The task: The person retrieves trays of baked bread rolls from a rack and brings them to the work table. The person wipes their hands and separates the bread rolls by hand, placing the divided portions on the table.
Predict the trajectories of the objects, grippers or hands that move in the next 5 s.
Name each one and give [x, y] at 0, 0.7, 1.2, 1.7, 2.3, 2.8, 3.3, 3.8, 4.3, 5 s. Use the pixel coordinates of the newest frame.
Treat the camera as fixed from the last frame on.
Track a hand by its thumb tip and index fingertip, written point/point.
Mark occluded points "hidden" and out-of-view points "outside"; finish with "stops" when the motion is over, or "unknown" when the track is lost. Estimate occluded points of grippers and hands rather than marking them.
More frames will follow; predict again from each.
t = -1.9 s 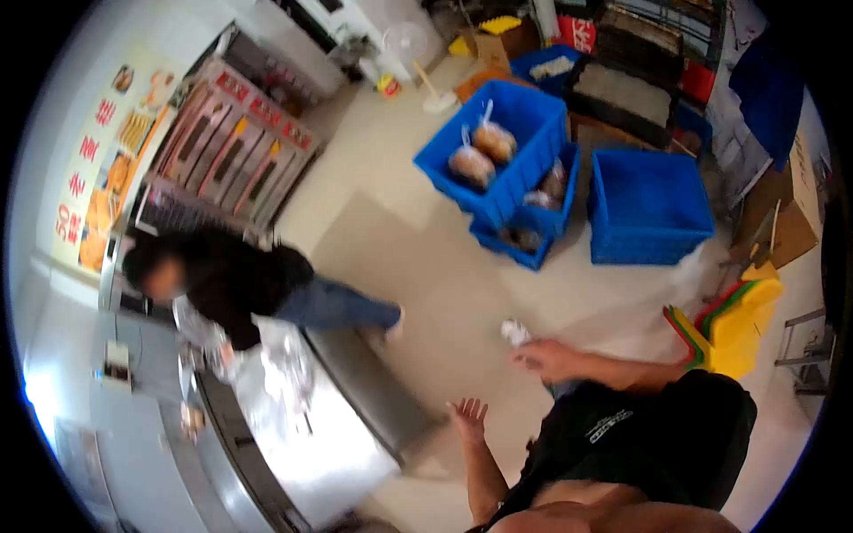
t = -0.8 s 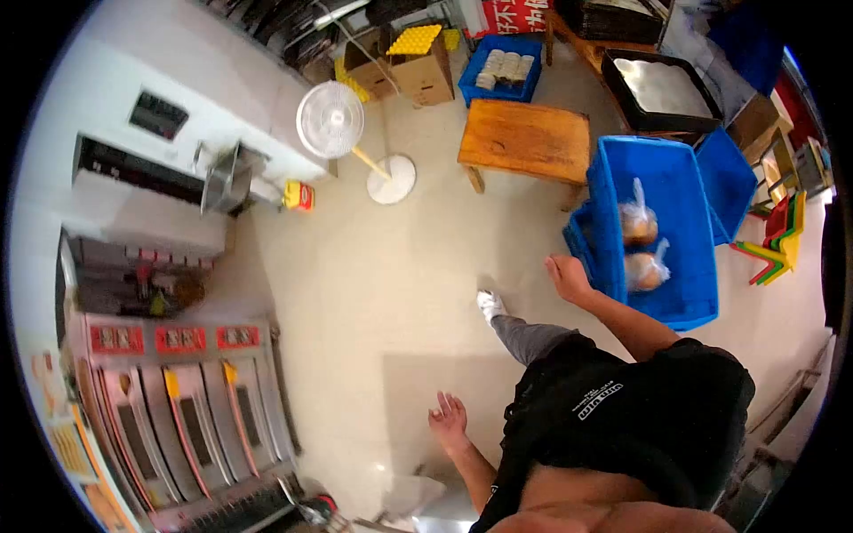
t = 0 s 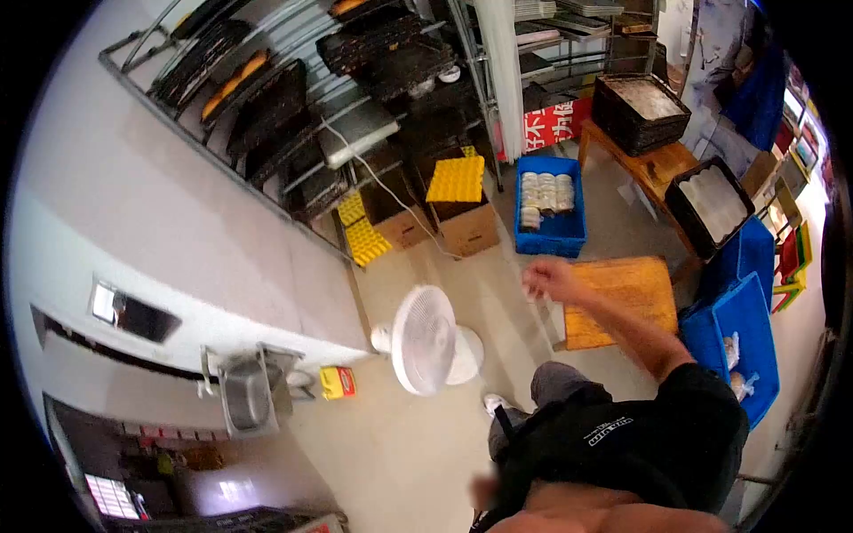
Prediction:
black baking tray: [367, 11] outside outside [362, 13] [451, 333] [464, 227] [467, 142] [428, 215] [442, 198] [442, 198]
cluster of four bread rolls: hidden outside outside [410, 46] [505, 258] [475, 190] [462, 122] [466, 193] [463, 158] hidden
pair of bread rolls: hidden outside outside [444, 0] [412, 177] [381, 160] [376, 102] [392, 165] [413, 128] hidden
cluster of four bread rolls: hidden hidden outside [322, 13] [444, 394] [491, 275] [516, 156] [445, 227] [455, 183] hidden
pair of bread rolls: hidden hidden outside outside [346, 334] [378, 237] [409, 117] [360, 178] [380, 147] hidden
row of three bread rolls: hidden hidden outside outside [405, 490] [484, 322] [531, 148] [386, 207] [403, 184] hidden
left hand: [479, 466]/[481, 473] [377, 304]/[386, 303] [328, 282]/[335, 282] [321, 189]/[330, 183] [517, 377]/[491, 351] [551, 271]/[523, 269] [577, 163]/[535, 185] [580, 187]/[590, 220] [566, 98]/[556, 103] [712, 109]/[720, 112]
right hand: [527, 278]/[527, 283] outside outside [469, 39]/[463, 35] [520, 201]/[498, 194] [469, 138]/[466, 147] [439, 102]/[434, 117] [462, 156]/[468, 177] [550, 137]/[537, 138] [718, 129]/[710, 121]

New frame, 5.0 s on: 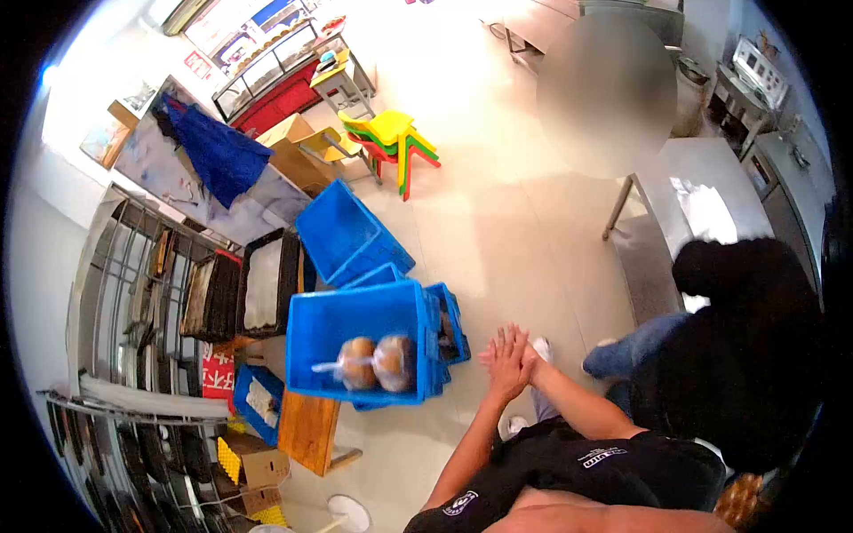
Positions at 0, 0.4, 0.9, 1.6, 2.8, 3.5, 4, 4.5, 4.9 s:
white paper tissue: hidden hidden hidden hidden [308, 40] [310, 29] [336, 22] [372, 25] [395, 33]
left hand: [524, 351]/[512, 328] [433, 244]/[431, 251] [427, 175]/[427, 176] [383, 91]/[385, 95] [328, 47]/[328, 50] [310, 33]/[311, 36] [340, 24]/[336, 29] [382, 25]/[375, 33] [401, 36]/[388, 43]
right hand: [518, 326]/[490, 335] [482, 156]/[473, 174] [499, 92]/[500, 96] [400, 10]/[402, 12] [308, 40]/[310, 40] [314, 18]/[310, 23] [341, 17]/[336, 22] [379, 18]/[379, 25] [396, 31]/[397, 36]

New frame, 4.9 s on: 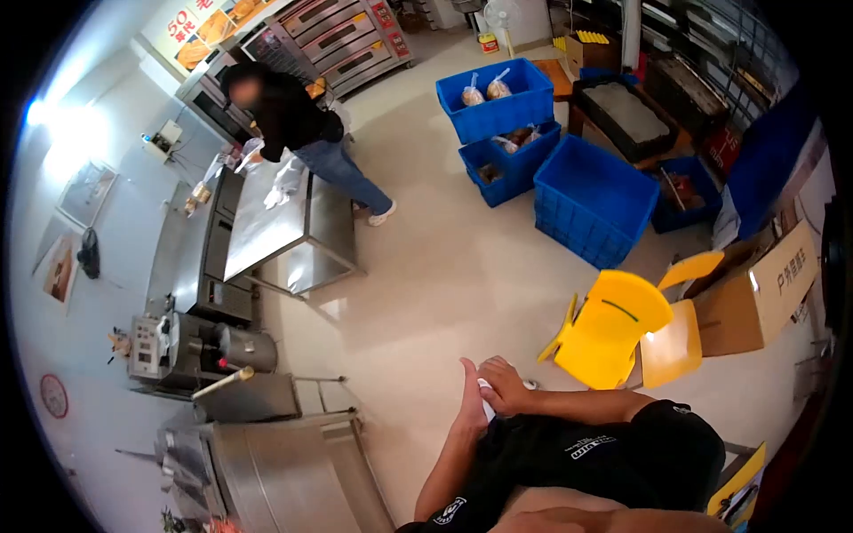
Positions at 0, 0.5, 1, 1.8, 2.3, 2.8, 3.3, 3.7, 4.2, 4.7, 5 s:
white paper tissue: [486, 397] [413, 216] [387, 120] [378, 38] [340, 55] [319, 57] [309, 58] [303, 57] [300, 72] [295, 81] [289, 91]
left hand: [459, 359]/[501, 363] [384, 195]/[414, 198] [387, 102]/[400, 104] [362, 39]/[371, 40] [329, 51]/[327, 55] [310, 55]/[309, 57] [301, 57]/[300, 60] [296, 55]/[294, 58] [297, 65]/[299, 68] [299, 71]/[301, 74] [299, 73]/[301, 76]
right hand: [478, 391]/[477, 378] [400, 187]/[403, 203] [376, 87]/[370, 91] [369, 34]/[375, 33] [339, 43]/[335, 41] [313, 52]/[311, 52] [303, 56]/[301, 58] [296, 52]/[295, 55] [296, 65]/[295, 66] [290, 72]/[289, 72] [285, 80]/[280, 82]

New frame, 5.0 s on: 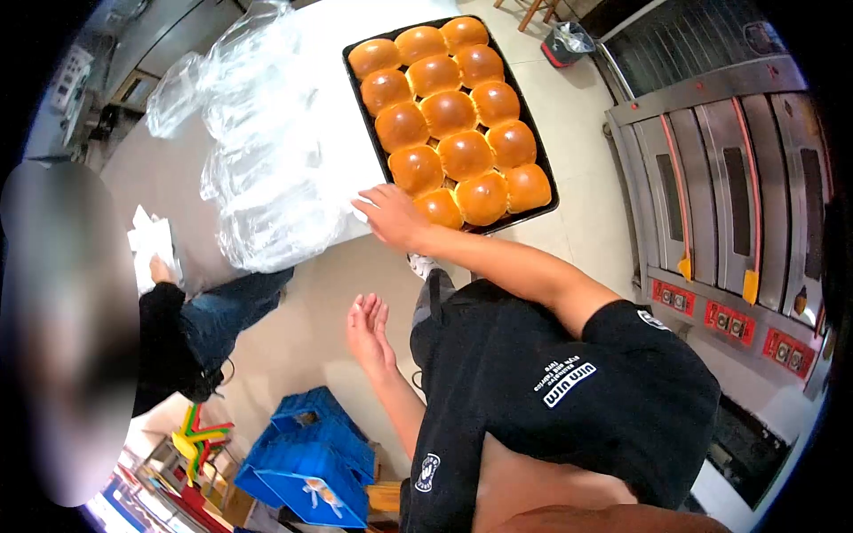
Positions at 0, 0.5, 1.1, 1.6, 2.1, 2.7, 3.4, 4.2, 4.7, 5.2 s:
cluster of four bread rolls: [449, 181] [449, 181] [437, 191] [434, 175] [421, 147] [436, 174] [442, 179] [420, 150] [354, 175] [404, 138]
pair of bread rolls: [520, 165] [520, 165] [504, 173] [522, 153] [518, 135] [515, 182] [515, 183] [534, 123] [487, 186] [487, 186]
cluster of four bread rolls: [417, 101] [417, 101] [410, 103] [415, 96] [414, 73] [430, 76] [456, 51] stops
pair of bread rolls: [488, 84] [488, 84] [475, 87] [483, 86] [497, 64] [496, 77] [484, 79] stops
left hand: [357, 306]/[362, 297] [439, 229]/[422, 224] [408, 201]/[411, 216] [372, 130]/[403, 134] [322, 129]/[373, 110] [403, 142]/[404, 131] [436, 188]/[418, 166] [371, 187]/[402, 148] [301, 224]/[335, 172] [376, 164]/[396, 133]
right hand: [377, 215]/[363, 199] [544, 188]/[554, 184] [548, 165]/[552, 175] [538, 85]/[512, 97] [558, 64]/[532, 77] [507, 107]/[490, 106] [547, 174]/[526, 147] [607, 95]/[568, 69] [532, 122]/[482, 106] [485, 222]/[460, 121]

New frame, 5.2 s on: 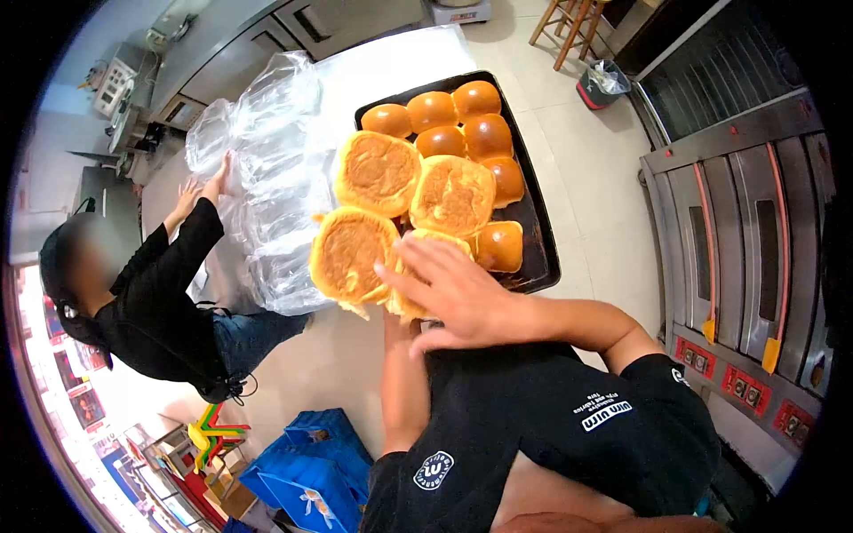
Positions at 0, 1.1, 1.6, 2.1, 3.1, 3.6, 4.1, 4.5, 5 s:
cluster of four bread rolls: [400, 223] [431, 226] [499, 230] [446, 262] [296, 274] stops
pair of bread rolls: [496, 247] [496, 247] [496, 247] [496, 247] [496, 247] [478, 245] [456, 254] stops
cluster of four bread rolls: [437, 147] [437, 147] [437, 147] [437, 147] [437, 147] [437, 147] [437, 147] [409, 155] [408, 141]
left hand: [359, 261]/[385, 226] [403, 256]/[433, 240] [447, 245]/[437, 206] [417, 301]/[402, 253] [297, 301]/[289, 309] [346, 299]/[334, 296] [410, 268]/[409, 263] [388, 157]/[369, 157] [374, 138]/[374, 153]
right hand: [419, 330]/[393, 259] [535, 239]/[543, 224] [535, 268]/[514, 210] [483, 284]/[474, 227] [310, 239]/[309, 233] [480, 273]/[474, 231] [477, 245]/[474, 212] [477, 132]/[495, 128] [470, 106]/[485, 127]

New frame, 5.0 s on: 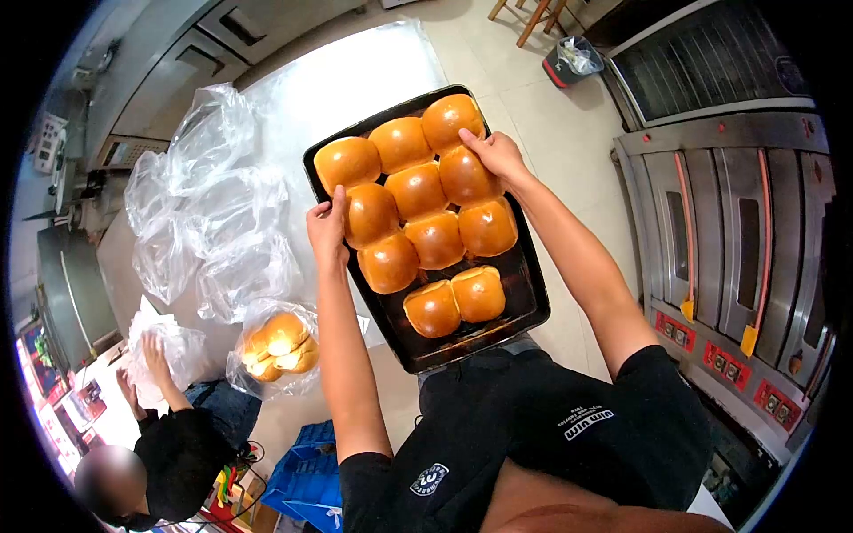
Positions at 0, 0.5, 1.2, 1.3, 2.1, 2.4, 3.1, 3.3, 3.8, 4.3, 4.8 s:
cluster of four bread rolls: [403, 227] [408, 241] [410, 248] [414, 255] [407, 252] [389, 279] [415, 348] [385, 342] [385, 332] [399, 312] [439, 363]
pair of bread rolls: [480, 200] [490, 199] [493, 227] [501, 232] [468, 207] [487, 244] [555, 318] [566, 325] [468, 287] stops
row of three bread rolls: [400, 143] [406, 158] [409, 163] [400, 150] [391, 146] stops
left hand: [338, 188]/[340, 203] [321, 188]/[357, 188] [327, 202]/[365, 197] [330, 200]/[368, 195] [376, 272]/[377, 258] [345, 316]/[351, 282] [360, 399]/[378, 350] [365, 428]/[356, 377] [343, 420]/[350, 366] [388, 351]/[417, 308] unknown
right hand: [460, 134]/[476, 154] [480, 120]/[488, 149] [435, 169]/[441, 174] [420, 165]/[433, 160] [472, 208]/[493, 193] [503, 223]/[488, 213] [588, 294]/[536, 277] [590, 284]/[546, 263] [517, 240]/[474, 246] [453, 448]/[433, 420] [523, 316]/[527, 292]

